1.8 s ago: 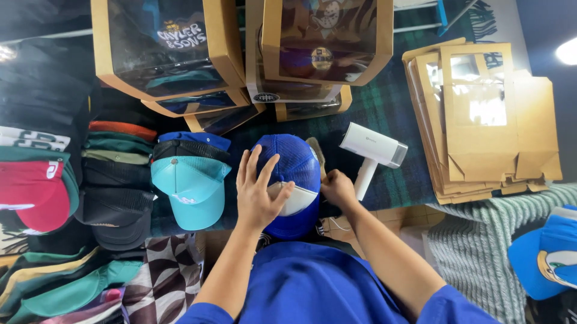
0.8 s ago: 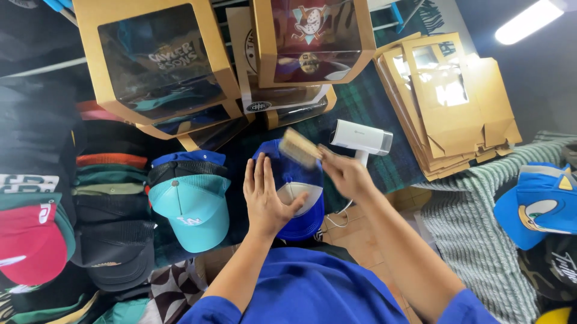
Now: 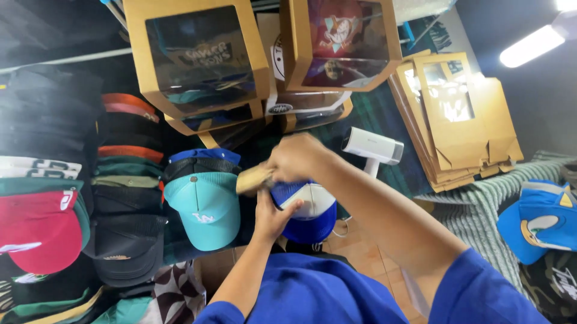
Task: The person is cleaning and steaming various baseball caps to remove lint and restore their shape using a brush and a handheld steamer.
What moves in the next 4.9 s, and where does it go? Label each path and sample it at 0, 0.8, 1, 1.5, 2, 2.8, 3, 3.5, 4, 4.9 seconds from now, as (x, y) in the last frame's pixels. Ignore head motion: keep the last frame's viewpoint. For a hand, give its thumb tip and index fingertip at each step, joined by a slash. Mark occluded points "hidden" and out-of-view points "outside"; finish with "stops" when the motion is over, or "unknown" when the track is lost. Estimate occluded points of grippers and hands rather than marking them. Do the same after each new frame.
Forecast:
blue and white trucker cap: (307, 205) (309, 201) (307, 177) (301, 187) stops
wooden brush: (258, 178) (262, 189) (246, 185) (344, 173) (342, 178) (321, 245) (294, 230) (312, 246) (334, 232) (329, 138)
left hand: (303, 200)/(271, 173) (307, 202)/(269, 179) (308, 209)/(265, 183) (297, 215)/(283, 214) (294, 218)/(279, 218) (282, 221)/(288, 217) (285, 235)/(289, 227) (286, 230)/(291, 229) (286, 230)/(291, 226) (289, 228)/(291, 221)
right hand: (272, 177)/(269, 174) (278, 187)/(277, 186) (259, 187)/(261, 188) (349, 191)/(350, 179) (344, 194)/(347, 184) (320, 271)/(331, 253) (289, 242)/(273, 242) (323, 270)/(314, 264) (345, 255)/(339, 250) (341, 153)/(336, 156)

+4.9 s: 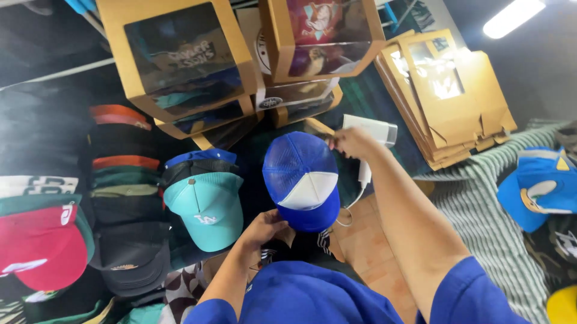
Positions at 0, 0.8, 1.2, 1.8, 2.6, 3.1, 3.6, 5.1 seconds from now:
blue and white trucker cap: (301, 180) (311, 179) (323, 183) (321, 201) (316, 198) (318, 205) (233, 237) (205, 211)
wooden brush: (323, 130) (336, 149) stops
left hand: (293, 223)/(295, 217) (281, 187)/(265, 169) (302, 201)/(260, 163) (283, 204)/(281, 202) (269, 195)/(281, 200) (252, 203)/(277, 200) (194, 254)/(183, 245) (217, 237)/(185, 221)
right hand: (336, 144)/(331, 147) (342, 167)/(328, 137) (348, 160)/(333, 133) (338, 165)/(334, 166) (333, 157)/(324, 163) (345, 150)/(325, 160) (256, 186)/(256, 191) (239, 215)/(241, 189)

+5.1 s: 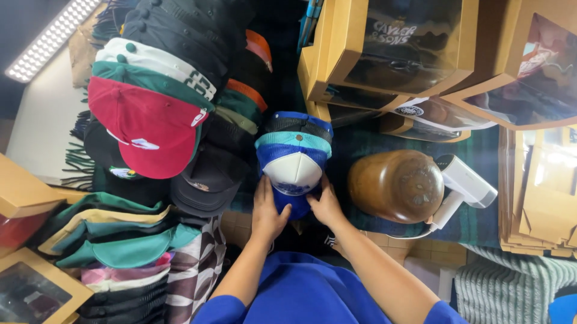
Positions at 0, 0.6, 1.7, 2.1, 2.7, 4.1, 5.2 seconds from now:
blue Sonic cap: outside outside outside outside (426, 274) (393, 192) (378, 195)
left hand: (289, 206)/(268, 176) (326, 202)/(332, 196) (566, 286)/(568, 262) outside (471, 251)/(477, 248) (385, 161)/(380, 148) (365, 192)/(351, 176)
right hand: (310, 195)/(322, 173) (360, 219)/(353, 203) (566, 318)/(561, 322) outside (468, 256)/(455, 254) (441, 207)/(443, 201) (463, 170)/(452, 155)

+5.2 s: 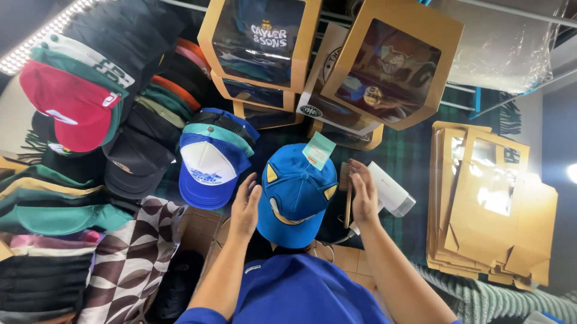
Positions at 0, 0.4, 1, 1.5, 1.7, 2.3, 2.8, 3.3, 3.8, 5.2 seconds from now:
Cayler & Sons window box: (261, 38) (261, 38) (264, 30) outside outside outside stops
window box with maroon cap: (393, 65) (393, 65) (393, 65) (393, 65) (393, 65) (384, 55) (459, 77) (520, 7) (502, 12) (502, 12)
window box with black monogram cap: (255, 95) (255, 95) (255, 95) (255, 95) (255, 95) (255, 95) (255, 95) (255, 95) (255, 95) (262, 59)
white The Head Game box: (329, 99) (329, 99) (329, 99) (329, 99) (329, 99) (329, 99) (329, 99) (329, 99) (329, 99) (373, 93)
left hand: (257, 185)/(253, 172) (216, 120)/(202, 104) (228, 99)/(206, 61) (207, 40)/outside (217, 2)/outside (260, 66)/(247, 32) (378, 144)/(382, 89) (451, 56)/outside (271, 176)/(265, 154) (226, 63)/(211, 48)
right hand: (357, 174)/(354, 161) (437, 144)/(434, 133) (279, 91)/(309, 63) (260, 24)/outside outside (416, 70)/(434, 58) (450, 153)/(471, 148) outside (408, 116)/(419, 103) (393, 132)/(397, 139)

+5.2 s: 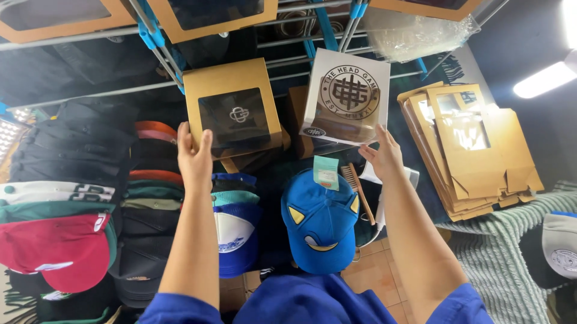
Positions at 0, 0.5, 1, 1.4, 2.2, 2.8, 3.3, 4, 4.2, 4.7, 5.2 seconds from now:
wooden brush: (357, 187) (357, 187) (354, 187) (347, 217) (338, 194) (318, 178) (341, 179) (349, 179) (363, 224) (346, 170) (363, 198)
blue Sonic cap: (320, 219) (320, 219) (319, 216) (320, 215) (331, 221) (332, 225) (330, 222) stops
window box with black monogram cap: (233, 110) (263, 113) stops
left hand: (209, 132)/(185, 123) (279, 211)/(274, 198) (321, 245)/(283, 224) (323, 246)/(287, 230) (301, 203)/(294, 186) (321, 223)/(308, 200) (320, 212)/(307, 197) (318, 190)/(312, 177) stops
right hand: (381, 124)/(382, 127) (354, 204)/(352, 186) (354, 214)/(359, 190) (373, 208)/(362, 201) (360, 201)/(355, 192) (334, 181)/(327, 169) (359, 193)/(356, 179) (358, 195)/(355, 183) (370, 238)/(368, 226) (361, 186)/(356, 173) (369, 210)/(367, 202)

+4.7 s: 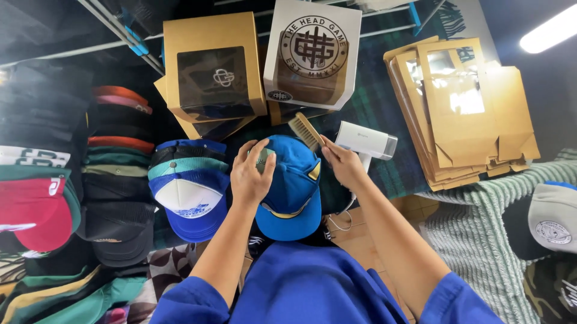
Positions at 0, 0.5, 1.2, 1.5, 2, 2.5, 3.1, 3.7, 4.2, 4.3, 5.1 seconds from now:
wooden brush: (310, 134) (331, 164) (286, 142) (266, 132) (245, 140) (253, 136) (262, 132) (296, 156) (329, 207) (331, 204) (311, 175)
blue Sonic cap: (288, 187) (287, 186) (291, 188) (288, 189) (264, 184) (265, 194) (266, 182) (280, 194) (284, 186) (286, 191) (289, 179)
left hand: (273, 154)/(267, 142) (272, 155)/(265, 142) (260, 154)/(255, 142) (264, 160)/(252, 145) (289, 199)/(287, 182) (293, 198)/(294, 192) (289, 196)/(294, 179) (272, 185)/(259, 164) (263, 213)/(256, 206) (267, 223)/(264, 222) (230, 174)/(231, 168)
right hand: (325, 151)/(321, 137) (336, 177)/(336, 169) (304, 149)/(301, 138) (277, 138)/(278, 132) (250, 137)/(254, 133) (235, 173)/(249, 163) (273, 129)/(278, 125) (313, 175)/(309, 157) (337, 229)/(336, 210) (340, 221)/(340, 204) (326, 198)/(324, 180)

